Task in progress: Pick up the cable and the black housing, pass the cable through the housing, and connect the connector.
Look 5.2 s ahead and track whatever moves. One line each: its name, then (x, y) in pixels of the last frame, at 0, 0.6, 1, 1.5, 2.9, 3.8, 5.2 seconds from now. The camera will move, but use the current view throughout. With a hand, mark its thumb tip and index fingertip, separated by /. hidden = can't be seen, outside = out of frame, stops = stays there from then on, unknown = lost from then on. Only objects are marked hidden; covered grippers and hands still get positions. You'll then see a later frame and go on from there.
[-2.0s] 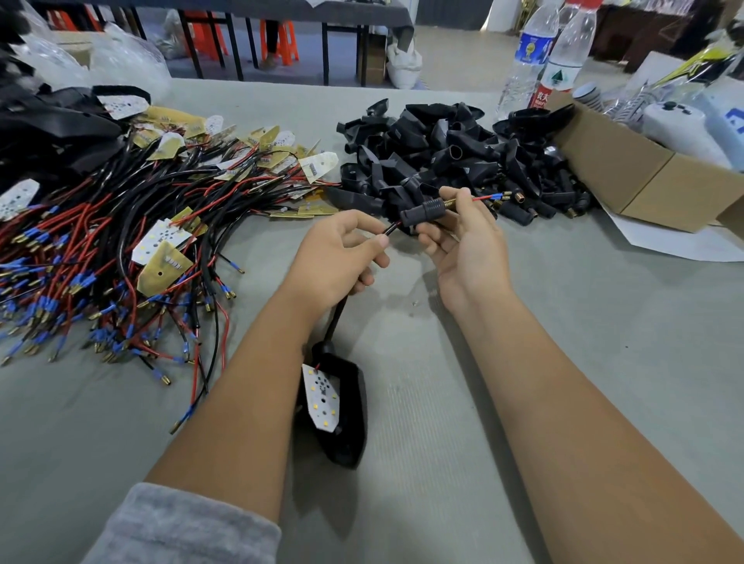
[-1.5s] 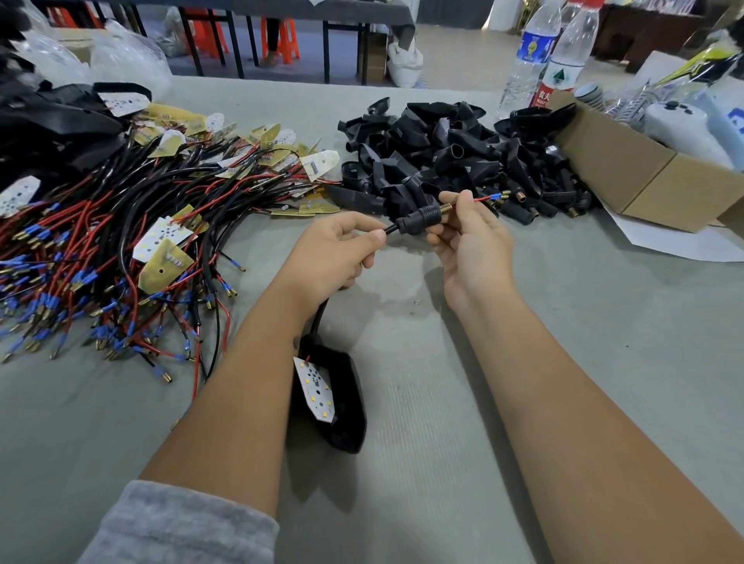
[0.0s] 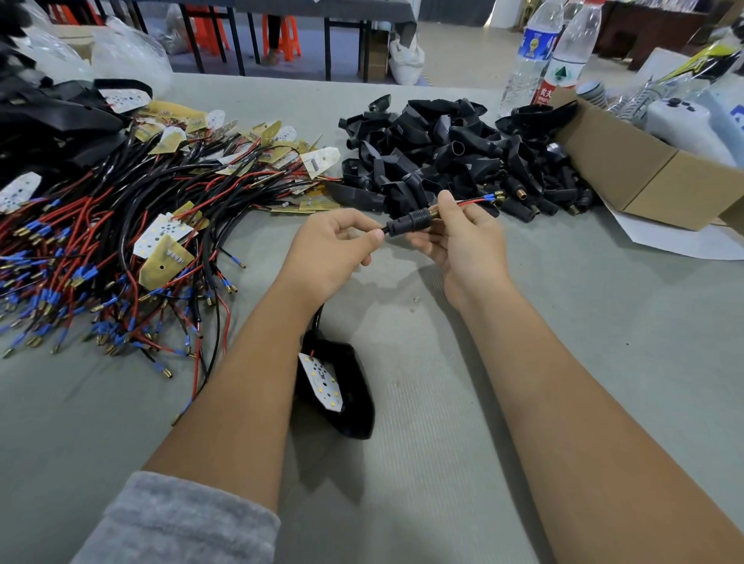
black lamp housing: (349, 392) (351, 391) (349, 391) (346, 391) (331, 340) (344, 299) (372, 233)
sleeved cable with LED board: (319, 314) (319, 315) (321, 316) (336, 307) (375, 247) (453, 193) (515, 201)
black connector stem with brass thread: (409, 222) (405, 223) (399, 226) (404, 230) (398, 224) (393, 223) (440, 204)
left hand: (379, 230)/(383, 235) (382, 220)/(386, 219) (381, 222)/(381, 241) (389, 226)/(393, 252) (379, 227)/(396, 253) (374, 222)/(395, 245) (364, 205)/(359, 233)
right hand: (441, 195)/(432, 214) (436, 190)/(418, 211) (435, 192)/(413, 211) (449, 187)/(425, 207) (443, 186)/(423, 193) (411, 192)/(405, 198) (387, 230)/(466, 182)

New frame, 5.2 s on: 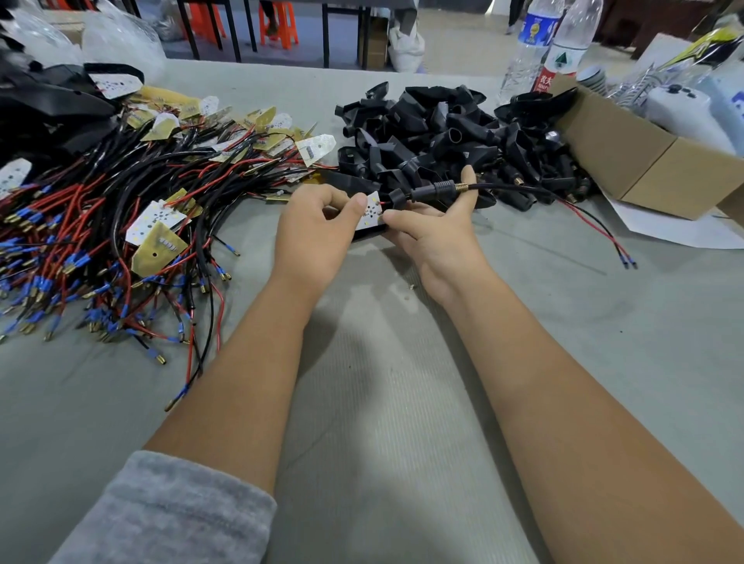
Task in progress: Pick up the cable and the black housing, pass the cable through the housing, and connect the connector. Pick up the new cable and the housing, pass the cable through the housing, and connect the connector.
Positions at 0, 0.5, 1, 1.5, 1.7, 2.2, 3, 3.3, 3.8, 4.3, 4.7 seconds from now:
black lamp housing: (367, 221) (361, 213) (327, 205) (322, 199) (303, 159) (287, 172) (289, 173) (267, 175) (212, 204) (209, 189) (208, 165)
sleeved cable with LED board: (511, 188) (497, 190) (480, 199) (474, 198) (469, 196) (440, 189) (438, 189) (424, 189) (385, 196) (380, 196) (349, 192)
black connector stem with brass thread: (436, 192) (421, 190) (403, 191) (393, 189) (388, 180) (360, 182) (361, 185) (344, 179) (288, 193) (293, 190) (278, 162)
left hand: (359, 192)/(354, 221) (355, 183)/(350, 192) (324, 169)/(326, 179) (312, 160)/(305, 191) (296, 155)/(308, 172) (273, 172)/(288, 180) (271, 169)/(292, 181) (306, 170)/(311, 178) (347, 193)/(325, 175) (345, 194)/(321, 184) (313, 166)/(317, 163)
right hand: (382, 218)/(462, 170) (383, 208)/(434, 167) (443, 188)/(437, 190) (445, 188)/(435, 187) (443, 186)/(424, 188) (477, 186)/(460, 192) (480, 196)/(476, 199) (464, 190)/(460, 197) (421, 184)/(415, 195) (427, 186)/(420, 198) (374, 198)/(377, 217)

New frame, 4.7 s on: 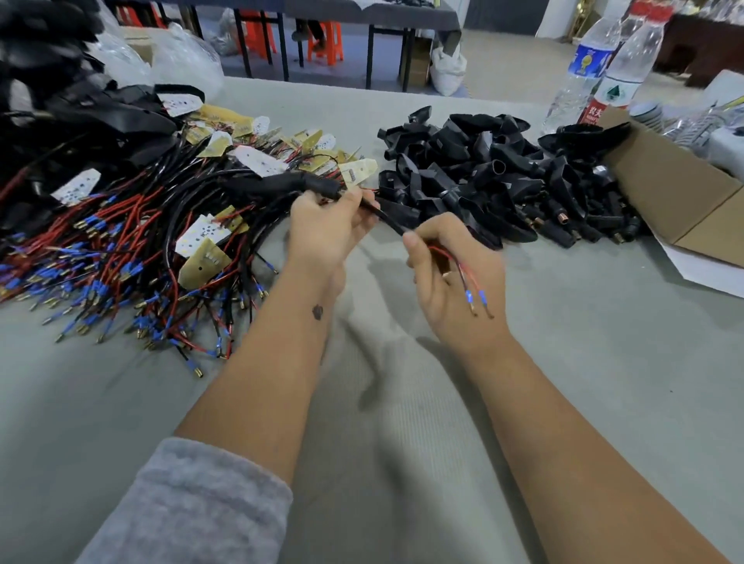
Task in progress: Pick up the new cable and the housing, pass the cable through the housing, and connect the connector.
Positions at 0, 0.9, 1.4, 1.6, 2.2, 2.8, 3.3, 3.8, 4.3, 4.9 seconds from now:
black lamp housing: (258, 186) outside hidden hidden hidden hidden hidden hidden hidden hidden
red and black cable with LED board: hidden hidden hidden (241, 316) (400, 165) (505, 246) (520, 252) (474, 313) (473, 316) (461, 330)
left hand: (356, 191)/(360, 190) (66, 101)/(71, 85) (258, 205)/(253, 194) (241, 177)/(245, 183) (404, 193)/(409, 196) (484, 309)/(485, 318) (481, 313)/(486, 271) (430, 244)/(447, 268) (410, 241)/(421, 242) (394, 227)/(395, 219)
right hand: (416, 231)/(417, 250) (271, 318)/(240, 307) (378, 262)/(358, 256) (385, 261)/(365, 257) (422, 235)/(431, 189) (502, 214)/(494, 208) (517, 212)/(514, 215) (457, 251)/(444, 246) (474, 259)/(444, 235) (384, 269)/(376, 260)

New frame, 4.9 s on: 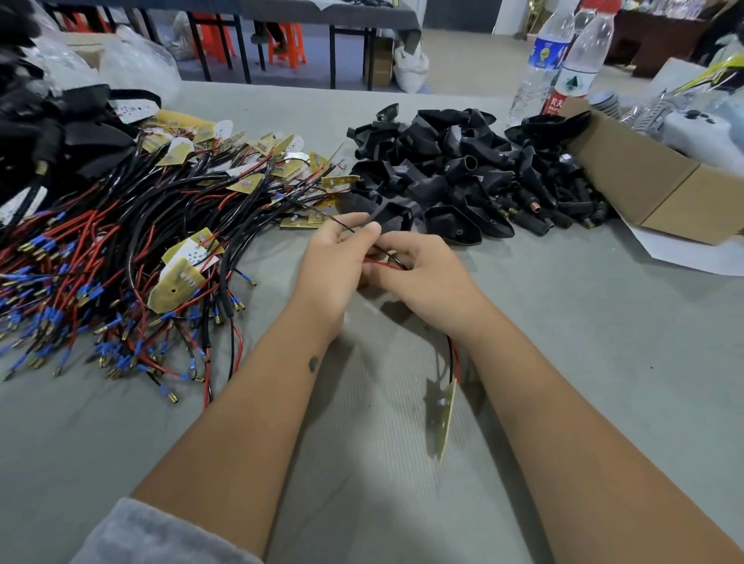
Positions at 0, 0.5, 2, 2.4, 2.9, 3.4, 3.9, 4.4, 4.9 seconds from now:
red and black cable with LED board: (449, 326) (440, 308) (446, 330) (448, 334) (446, 339) (453, 343) (457, 346) (459, 357) (463, 357)
black lamp housing: (389, 217) (362, 242) (390, 260) (361, 210) (370, 222) (395, 226) (377, 225) (363, 256) (390, 251)
left hand: (372, 227)/(372, 218) (340, 206)/(279, 188) (399, 270)/(399, 230) (349, 217)/(347, 196) (346, 208)/(364, 214) (399, 239)/(376, 192) (373, 242)/(357, 184) (341, 230)/(354, 194) (371, 225)/(374, 204)
right hand: (366, 270)/(356, 262) (399, 231)/(383, 242) (440, 233)/(421, 229) (427, 216)/(412, 239) (409, 228)/(405, 243) (426, 224)/(421, 239) (416, 220)/(408, 230) (392, 249)/(393, 266) (407, 228)/(406, 244)

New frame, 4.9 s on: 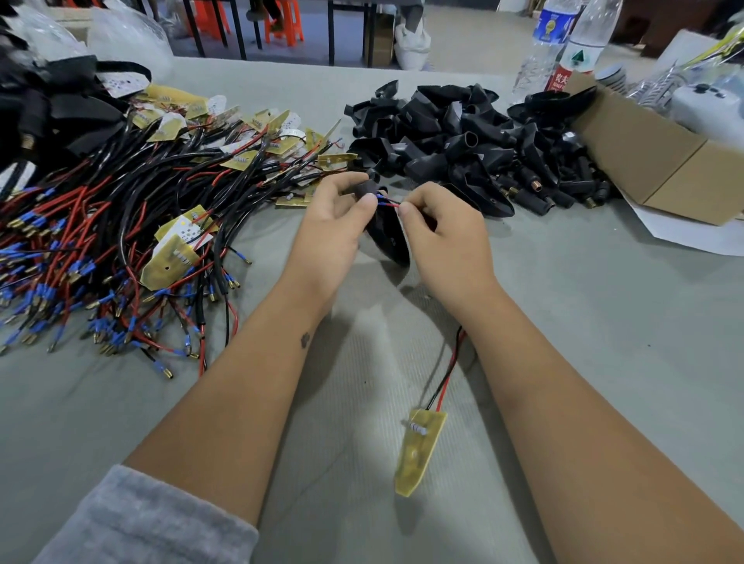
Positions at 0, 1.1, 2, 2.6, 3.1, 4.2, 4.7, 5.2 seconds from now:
red and black cable with LED board: (459, 335) (457, 329) (422, 291) (382, 257) (385, 245) (329, 190) (285, 172) (278, 166)
black lamp housing: (387, 228) (392, 216) (388, 221) (373, 213) (379, 223) (374, 213) (368, 206) (368, 206)
left hand: (368, 201)/(371, 180) (388, 209)/(393, 187) (336, 171)/(357, 187) (315, 184)/(344, 182) (356, 196)/(383, 195) (332, 182)/(357, 191) (314, 179)/(327, 188) (328, 181)/(347, 180)
right hand: (404, 204)/(403, 221) (405, 213)/(392, 208) (391, 217)/(402, 197) (379, 234)/(378, 231) (390, 253)/(379, 245) (382, 228)/(373, 219) (370, 264)/(363, 226) (367, 251)/(364, 219)

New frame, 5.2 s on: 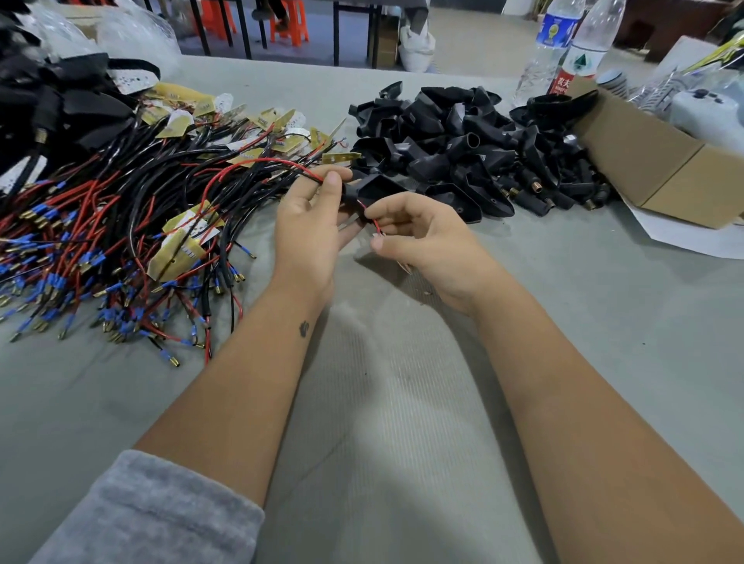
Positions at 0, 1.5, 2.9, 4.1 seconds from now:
red and black cable with LED board: (285, 164) (292, 178) (317, 197) (365, 181)
black lamp housing: (372, 203) (402, 207) (413, 194) (307, 170)
left hand: (333, 179)/(352, 179) (348, 187)/(371, 187) (388, 201)/(387, 182) (300, 183)/(297, 180)
right hand: (371, 248)/(367, 216) (395, 209)/(428, 196) (426, 187)/(424, 180) (486, 169)/(487, 180)

